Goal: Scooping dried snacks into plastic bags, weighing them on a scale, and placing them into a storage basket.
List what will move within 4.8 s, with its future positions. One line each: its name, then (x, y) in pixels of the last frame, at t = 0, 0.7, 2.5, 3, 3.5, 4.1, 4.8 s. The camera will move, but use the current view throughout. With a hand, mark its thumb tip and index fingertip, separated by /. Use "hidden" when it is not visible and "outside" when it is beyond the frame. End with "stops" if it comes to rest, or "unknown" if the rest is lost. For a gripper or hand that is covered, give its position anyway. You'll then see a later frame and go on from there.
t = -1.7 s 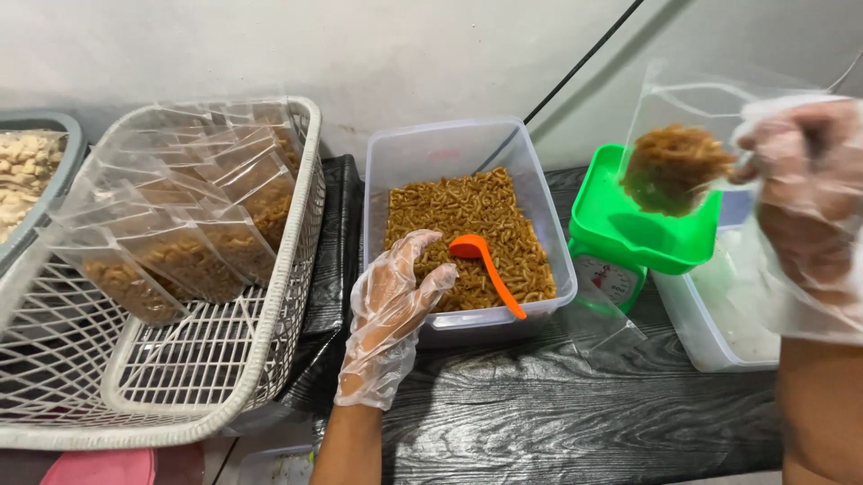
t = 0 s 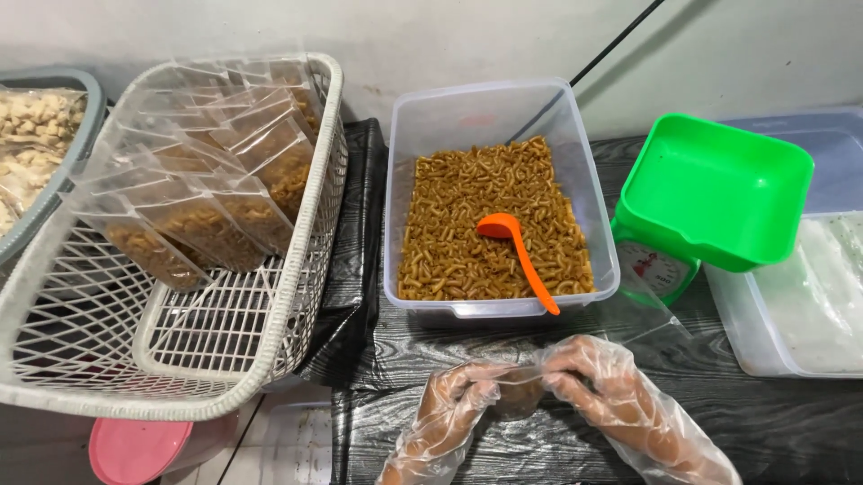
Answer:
clear bag filled with brown snacks: (519, 385) (513, 385) (164, 243) (181, 258) stops
clear plastic zip bag: (636, 318) (636, 318) hidden hidden (633, 316) (648, 399) (509, 377)
left hand: (498, 378)/(523, 370) (494, 384)/(494, 389) (232, 308)/(224, 279) (188, 337)/(226, 299) (430, 422)/(436, 373) outside/(662, 391) (552, 415)/(506, 326)
right hand: (552, 377)/(544, 373) (540, 386)/(538, 385) (167, 164)/(139, 110) (615, 242)/(565, 243) (655, 343)/(666, 295) (642, 403)/(645, 388) (587, 370)/(591, 340)

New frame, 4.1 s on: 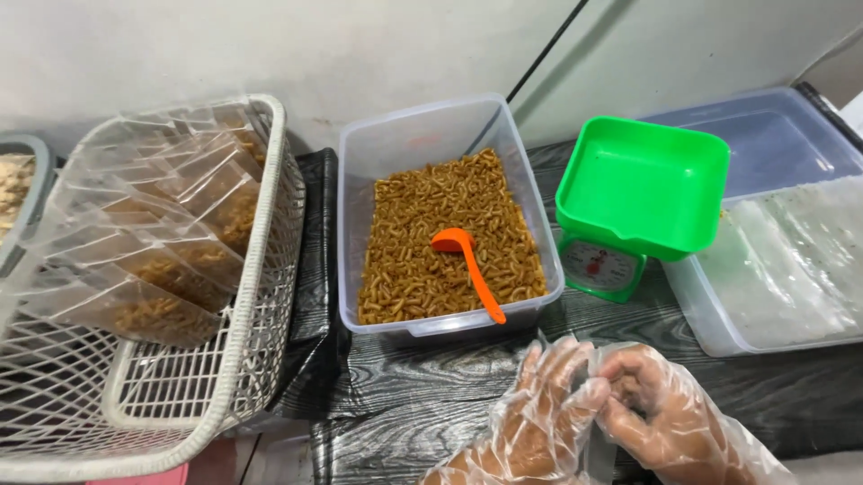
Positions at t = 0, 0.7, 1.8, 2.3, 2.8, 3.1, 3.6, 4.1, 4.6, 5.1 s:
clear plastic zip bag: (593, 397) (456, 394) (468, 420) (434, 380) (427, 351) (417, 339) (393, 360) (355, 371) (332, 313) (329, 305)
clear plastic tub of brown snacks: (445, 225) (445, 225) (445, 225) (445, 225) (424, 206) (416, 201) (420, 209) (425, 234) (433, 217) (430, 209)
left hand: outside/(597, 388) (492, 425)/(450, 341) (469, 445)/(475, 378) (463, 405)/(438, 338) (456, 368)/(425, 310) (446, 354)/(415, 297) (424, 383)/(393, 317) (387, 373)/(348, 328) (351, 309)/(318, 268) (348, 299)/(312, 264)
right hand: (601, 400)/(602, 384) (531, 375)/(527, 347) unknown

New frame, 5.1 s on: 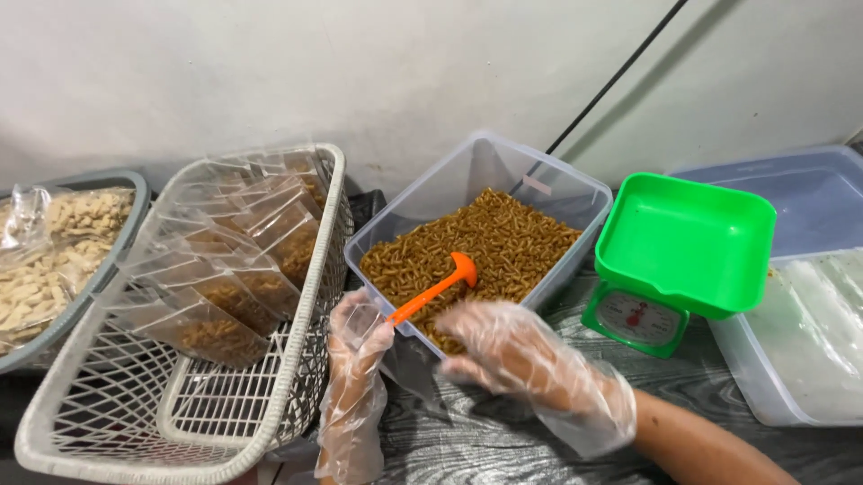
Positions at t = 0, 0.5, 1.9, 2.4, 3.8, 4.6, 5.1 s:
clear plastic zip bag: (380, 337) (408, 372) (413, 347) (390, 329) (430, 323) (441, 292) (442, 301)
clear plastic tub of brown snacks: (479, 252) (479, 252) (479, 252) (473, 251) (459, 215) (468, 209) (470, 214)
orange plastic scoop: (438, 287) (463, 277) (434, 243) stops
left hand: (397, 333)/(367, 297) (436, 370)/(399, 324) (446, 343)/(394, 315) (423, 331)/(374, 292) (455, 319)/(408, 287) (468, 298)/(429, 255) (464, 302)/(430, 261)
right hand: (440, 367)/(440, 326) (458, 283)/(454, 284) (570, 318)/(568, 289) (495, 292)/(508, 298) (426, 268)/(433, 249) (516, 256)/(510, 249) (504, 257)/(524, 278)

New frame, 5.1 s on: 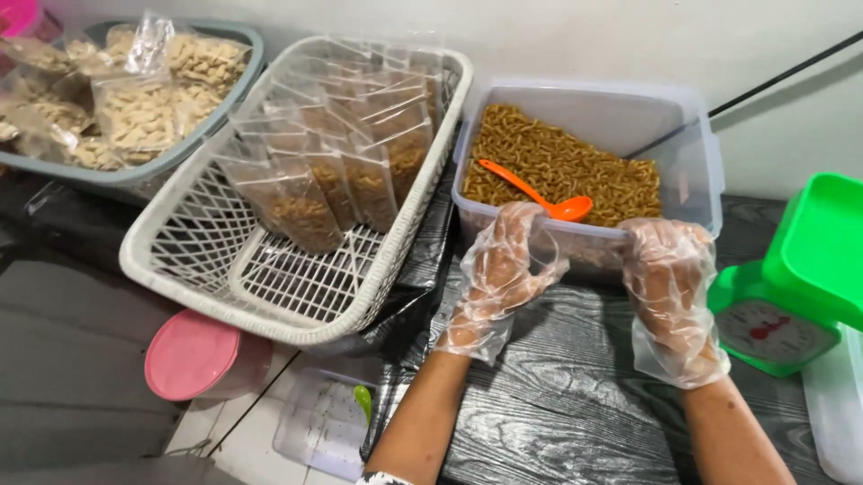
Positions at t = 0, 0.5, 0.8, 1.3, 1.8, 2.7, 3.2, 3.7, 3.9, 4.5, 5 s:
clear plastic zip bag: (539, 252) (543, 254) (539, 242) (505, 208) (517, 210) stops
orange plastic scoop: (534, 194) (534, 194) (534, 194) (514, 175) (587, 152) (588, 156) (577, 159) (584, 144) (621, 158) (582, 180) (589, 148)
left hand: (559, 260)/(543, 206) (562, 260)/(542, 207) (567, 257)/(541, 205) (536, 216)/(498, 173) (540, 208)/(504, 168) (549, 206)/(506, 166) (539, 207)/(492, 165) stops
right hand: (624, 226)/(638, 254) (613, 239)/(633, 239) (598, 226)/(607, 210) (507, 186)/(515, 175) (632, 161)/(581, 129) (626, 144)/(605, 154) (611, 185)/(594, 174) (618, 187)/(594, 173) (634, 158)/(623, 155) (592, 173)/(586, 178) (632, 159)/(615, 154)

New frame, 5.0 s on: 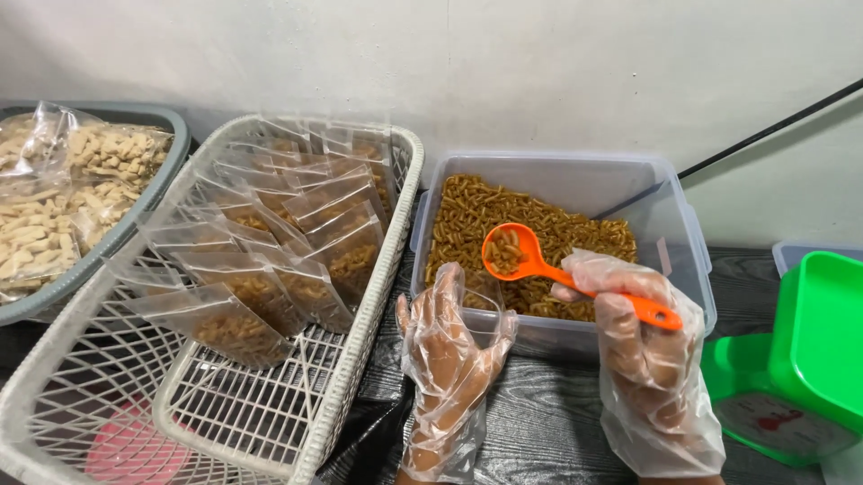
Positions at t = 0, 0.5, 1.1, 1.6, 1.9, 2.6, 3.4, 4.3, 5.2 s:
orange plastic scoop: (560, 276) (529, 291) (585, 259) (532, 278) (538, 272) (538, 295) (542, 292) (525, 299) (536, 297)
right hand: (614, 302)/(591, 285) (568, 367)/(539, 339) (607, 268)/(588, 267) (555, 289)/(535, 275) (584, 272)/(557, 266) (602, 374)/(564, 344) (559, 285)/(548, 275) (570, 375)/(546, 347) (549, 297)/(534, 295)

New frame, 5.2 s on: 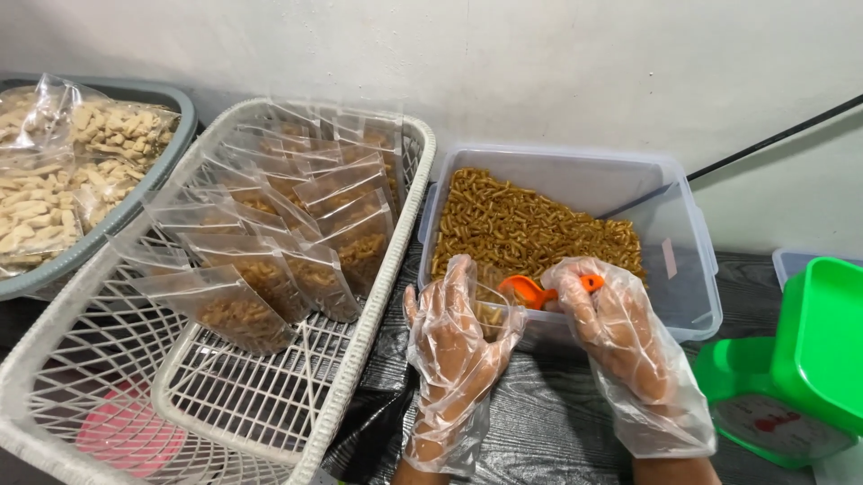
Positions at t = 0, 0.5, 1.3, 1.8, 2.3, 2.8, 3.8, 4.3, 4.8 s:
orange plastic scoop: (546, 292) (580, 276) (544, 291) (545, 276) (540, 287) (578, 266) (566, 272) (555, 293) (542, 293)
right hand: (560, 293)/(545, 291) (638, 270)/(611, 279) (583, 342)/(571, 323) (562, 281)/(542, 275) (580, 261)/(551, 276) (661, 290)/(625, 273) (622, 336)/(582, 304) (581, 286)/(555, 283) (563, 281)/(543, 286)

